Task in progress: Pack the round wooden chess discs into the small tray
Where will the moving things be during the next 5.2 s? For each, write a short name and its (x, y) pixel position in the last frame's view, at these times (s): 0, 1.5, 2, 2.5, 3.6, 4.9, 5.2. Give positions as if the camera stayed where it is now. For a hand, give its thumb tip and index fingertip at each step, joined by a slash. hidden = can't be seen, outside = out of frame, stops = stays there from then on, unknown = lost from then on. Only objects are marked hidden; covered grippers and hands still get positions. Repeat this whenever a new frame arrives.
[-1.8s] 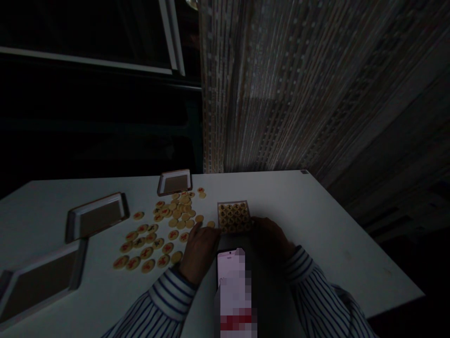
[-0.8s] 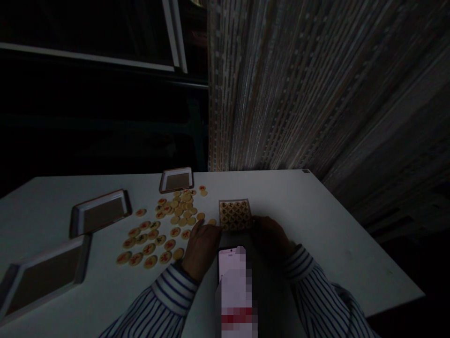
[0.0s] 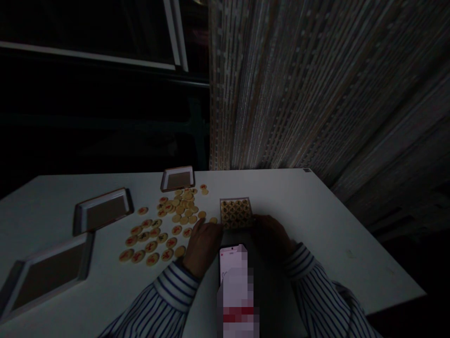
left hand: (219, 234)/(225, 229) (185, 214)/(188, 215) (191, 217)/(189, 217) (187, 216)/(185, 216) (163, 217)/(165, 209) (137, 226)/(137, 219) (137, 227)/(139, 223)
right hand: (254, 228)/(250, 219) (259, 221)/(257, 224) (259, 222)/(256, 223) (260, 224)/(254, 218) (254, 236)/(246, 230) (227, 253)/(218, 251) (228, 253)/(218, 252)

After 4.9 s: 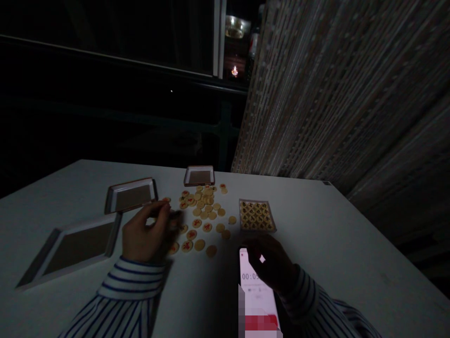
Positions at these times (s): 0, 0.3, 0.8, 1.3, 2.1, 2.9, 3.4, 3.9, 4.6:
left hand: (168, 208)/(167, 203) (170, 208)/(169, 206) (171, 209)/(170, 209) (169, 209)/(168, 209) (169, 210)/(168, 206) (163, 208)/(162, 203) (159, 206)/(159, 203) (151, 206)/(156, 204) (143, 202)/(146, 204)
right hand: (251, 251)/(241, 247) (252, 251)/(242, 248) (249, 254)/(240, 253) (249, 254)/(240, 252) (249, 255)/(239, 251) (248, 255)/(238, 253) (248, 243)/(241, 240) (221, 204)/(216, 198) (229, 201)/(225, 200)

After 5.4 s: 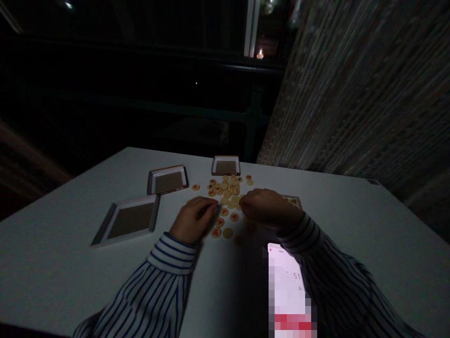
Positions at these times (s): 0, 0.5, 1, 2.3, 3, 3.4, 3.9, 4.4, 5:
round wooden chess disc with red character: (234, 217) hidden hidden (227, 209) (263, 211) (282, 201) (289, 213) (295, 217) (305, 213)
left hand: (216, 207)/(219, 204) (215, 206)/(219, 201) (218, 208)/(221, 203) (233, 211)/(229, 204) (267, 207)/(263, 203) (290, 203)/(285, 195) (296, 215)/(294, 212) (293, 216)/(295, 216) (274, 215)/(275, 213)
right hand: (245, 208)/(242, 208) (238, 223)/(237, 220) (234, 218)/(236, 218) (243, 214)/(240, 207) (302, 221)/(295, 226) (315, 216)/(301, 211) (301, 226)/(297, 215) (302, 225)/(297, 217) (309, 221)/(306, 210)

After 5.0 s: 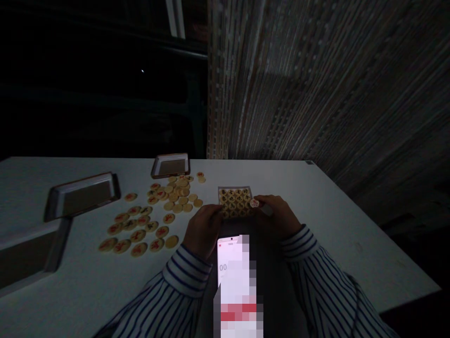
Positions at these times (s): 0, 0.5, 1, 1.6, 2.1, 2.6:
right hand: (255, 210)/(253, 200) (253, 210)/(251, 203) (252, 211)/(250, 205) stops

